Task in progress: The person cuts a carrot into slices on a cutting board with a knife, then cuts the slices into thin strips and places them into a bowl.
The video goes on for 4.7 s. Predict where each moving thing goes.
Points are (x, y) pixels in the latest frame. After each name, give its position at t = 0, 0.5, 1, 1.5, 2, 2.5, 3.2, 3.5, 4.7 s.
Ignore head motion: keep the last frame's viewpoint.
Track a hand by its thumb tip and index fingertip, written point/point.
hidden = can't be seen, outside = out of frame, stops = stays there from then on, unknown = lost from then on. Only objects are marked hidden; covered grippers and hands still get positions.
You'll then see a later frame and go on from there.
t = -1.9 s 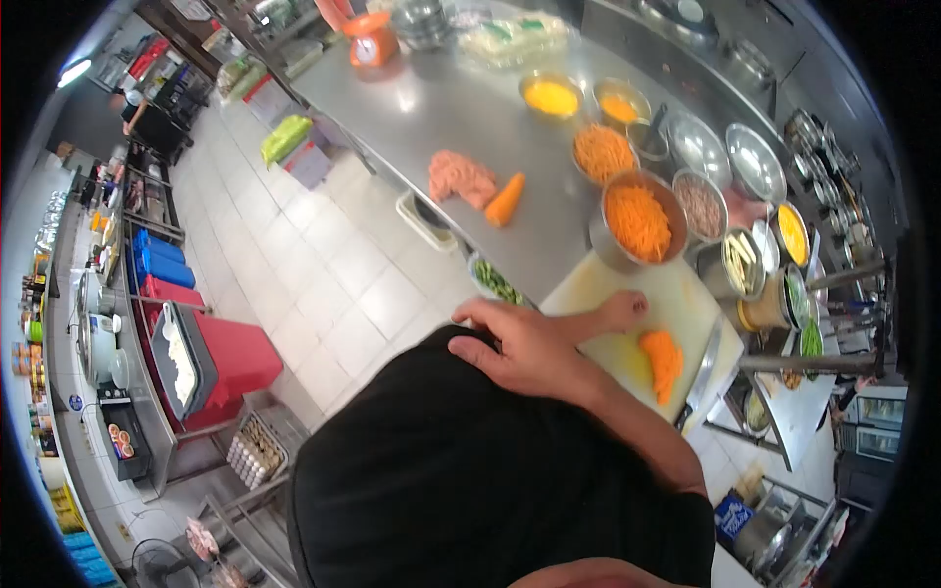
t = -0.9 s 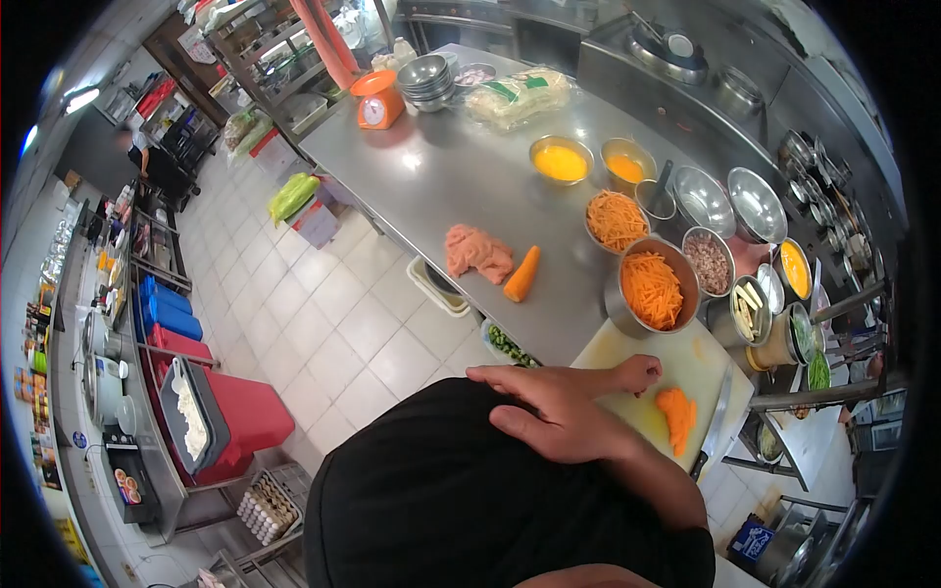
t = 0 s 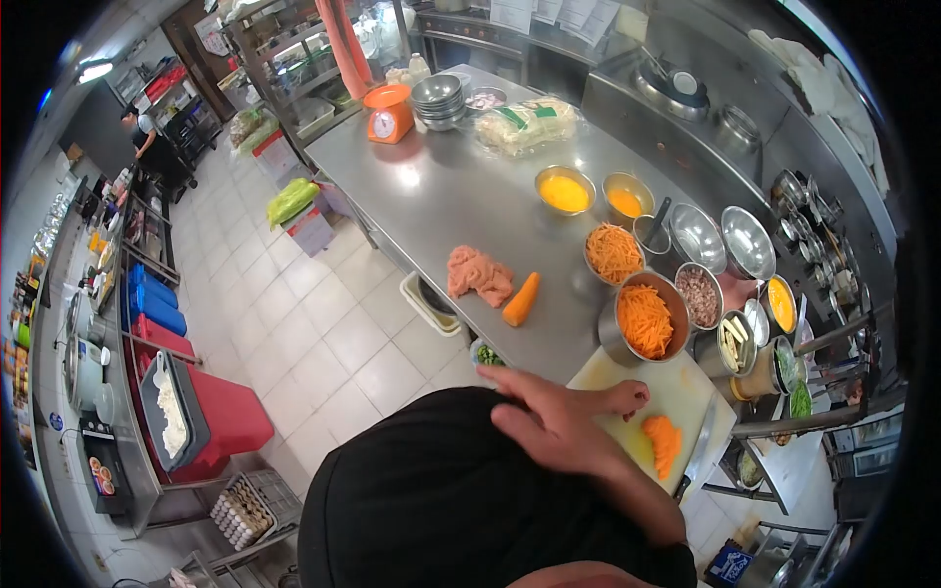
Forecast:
chef's knife with black handle: (697, 457) (697, 457) (697, 457) (697, 457) (697, 457) (697, 457) (692, 453) (686, 478) (661, 517)
left hand: (644, 403)/(644, 404) (627, 401)/(628, 398) (598, 421)/(597, 417) (423, 420)/(423, 417) (377, 449)/(377, 450) (479, 410)/(477, 403) (676, 426)/(681, 418) (684, 436)/(689, 428) (680, 443)/(683, 440)
right hand: (491, 412)/(484, 382) (484, 515)/(470, 474) outside (488, 516)/(472, 499) (456, 500)/(453, 483) (632, 499)/(632, 492) (674, 502)/(693, 492) (674, 513)/(682, 508) (668, 554)/(670, 540)

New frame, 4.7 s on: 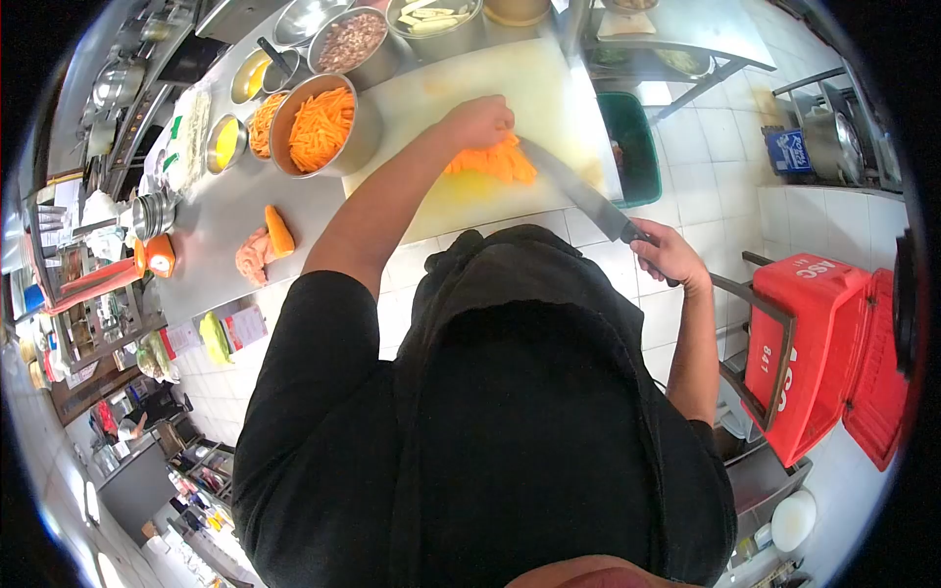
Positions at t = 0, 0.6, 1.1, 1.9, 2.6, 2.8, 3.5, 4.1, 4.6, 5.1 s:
chef's knife with black handle: (594, 207) (552, 204) (495, 222) (441, 220) (434, 220) (432, 217) (432, 223) (464, 207) (471, 208) (462, 223)
small carrot slice: hidden (457, 99) (434, 143) (402, 209) (400, 212) (406, 213) (402, 212) (400, 211) (415, 207) (418, 207)
left hand: (503, 134)/(506, 127) (453, 103)/(444, 106) (401, 198)/(399, 195) (398, 219)/(397, 214) (397, 221)/(397, 219) (394, 217)/(394, 214) (397, 220)/(395, 218) (398, 220)/(397, 214) (399, 220)/(398, 212) (405, 218)/(405, 205)
right hand: (634, 247)/(623, 225) (605, 252)/(599, 223) (550, 254)/(551, 237) (496, 233)/(456, 211) (485, 238)/(442, 216) (478, 230)/(435, 210) (485, 239)/(441, 217) (502, 227)/(491, 204) (507, 228)/(494, 203) (508, 255)/(494, 226)

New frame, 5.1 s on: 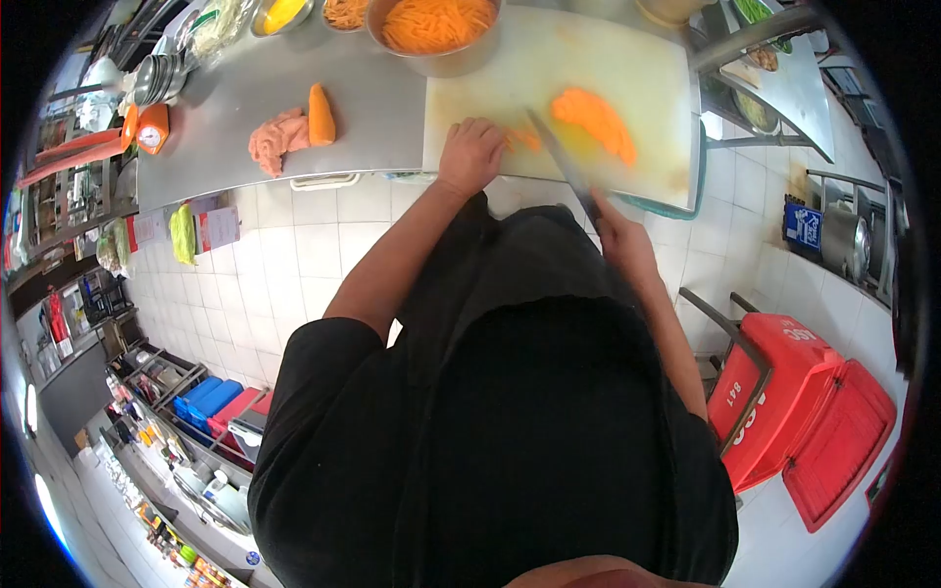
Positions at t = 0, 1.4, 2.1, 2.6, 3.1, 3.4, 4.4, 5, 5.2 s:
chef's knife with black handle: (572, 175) (530, 167) (539, 162) (514, 67) (588, 83) (692, 133) (673, 138) stops
small carrot slice: (520, 140) (507, 130) (511, 118) (430, 15) hidden hidden hidden hidden hidden
left hand: (500, 146)/(507, 132) (495, 140)/(507, 129) (500, 127)/(510, 116) (417, 33)/(426, 5) (431, 42)/(438, 21) (521, 82)/(530, 55) (594, 131)/(607, 96) (595, 131)/(606, 103) (594, 131)/(604, 103)
right hand: (600, 224)/(594, 190) (550, 214)/(551, 178) (573, 209)/(566, 166) (540, 89)/(520, 45) (588, 82)/(581, 34) (698, 163)/(707, 127) (678, 173)/(683, 163) (620, 115)/(617, 119) (614, 117)/(612, 119)

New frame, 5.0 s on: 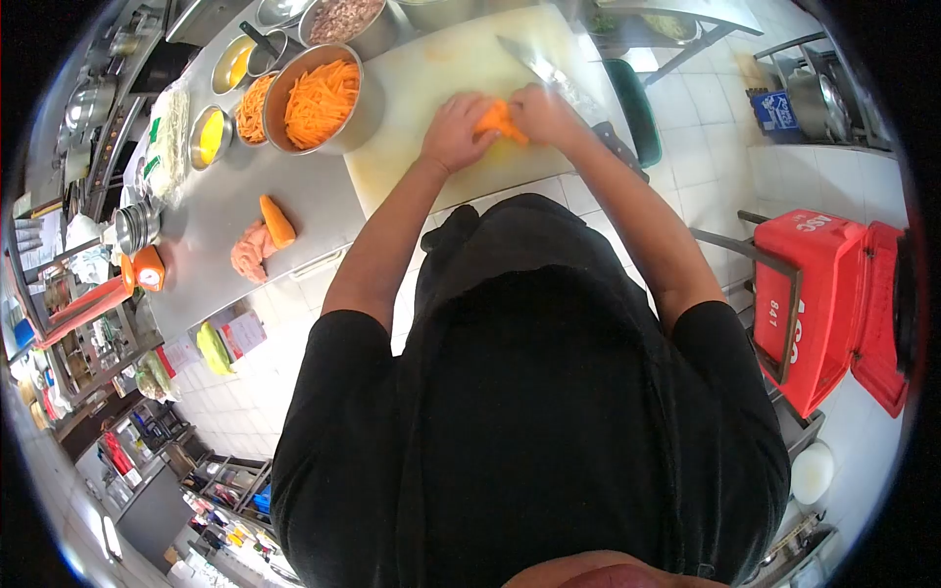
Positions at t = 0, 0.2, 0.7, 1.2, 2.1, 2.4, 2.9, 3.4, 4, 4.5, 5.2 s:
chef's knife with black handle: (579, 103) (579, 103) (579, 103) (573, 95) (588, 122) (587, 123) (589, 123) (589, 127) (555, 123) (545, 124) (543, 117)
left hand: (496, 133)/(493, 102) (495, 134)/(490, 104) (501, 136)/(498, 101) (502, 140)/(499, 107) (463, 144)/(442, 111) (460, 161)/(449, 136) (457, 147)/(450, 139) (467, 138)/(457, 121) (508, 133)/(506, 125) stops
right hand: (513, 106)/(515, 110) (508, 111)/(510, 113) (540, 144)/(536, 117) (595, 136)/(594, 115) (607, 165)/(610, 145) (604, 162)/(606, 142) (607, 164)/(609, 146) (606, 160)/(609, 142) (589, 162)/(563, 120) (587, 167)/(558, 126) (581, 151)/(551, 112)

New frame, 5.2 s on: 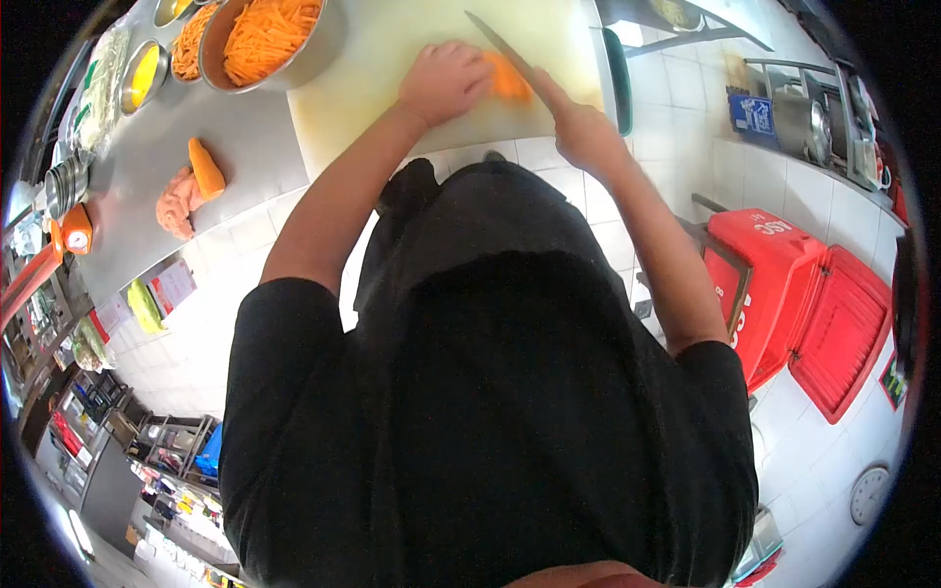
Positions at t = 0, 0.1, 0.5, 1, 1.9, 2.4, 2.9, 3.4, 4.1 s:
chef's knife with black handle: (529, 73) (533, 74) (527, 71) (529, 73) (510, 74) (510, 72) (507, 72) (498, 66) (495, 68)
right hand: (567, 118)/(541, 70) (572, 115)/(541, 66) (568, 112)/(539, 62) (568, 123)/(536, 67) (546, 128)/(523, 75) (551, 130)/(521, 76) (540, 128)/(518, 70) (531, 121)/(512, 66) (528, 117)/(506, 61)

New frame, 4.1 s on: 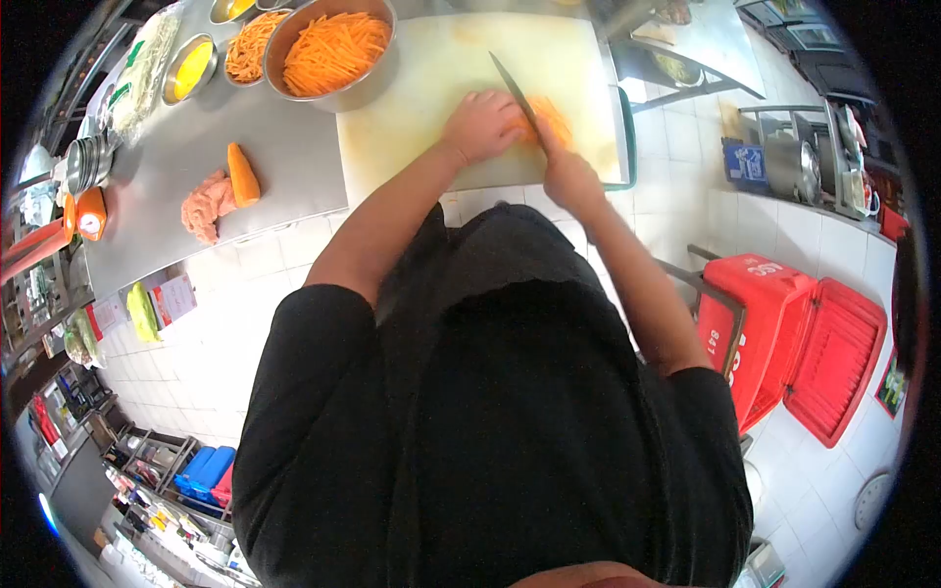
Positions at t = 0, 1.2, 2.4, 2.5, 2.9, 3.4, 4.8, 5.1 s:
left hand: (518, 130)/(515, 114) (513, 125)/(513, 115) (501, 123)/(504, 115) (503, 121)/(505, 113) (504, 118)/(506, 108) (495, 119)/(498, 108) stops
right hand: (556, 164)/(541, 112) (554, 173)/(538, 122) (555, 168)/(532, 115) (559, 162)/(534, 109) (547, 168)/(532, 114) (551, 168)/(534, 111) (542, 174)/(526, 117) (539, 171)/(524, 114)

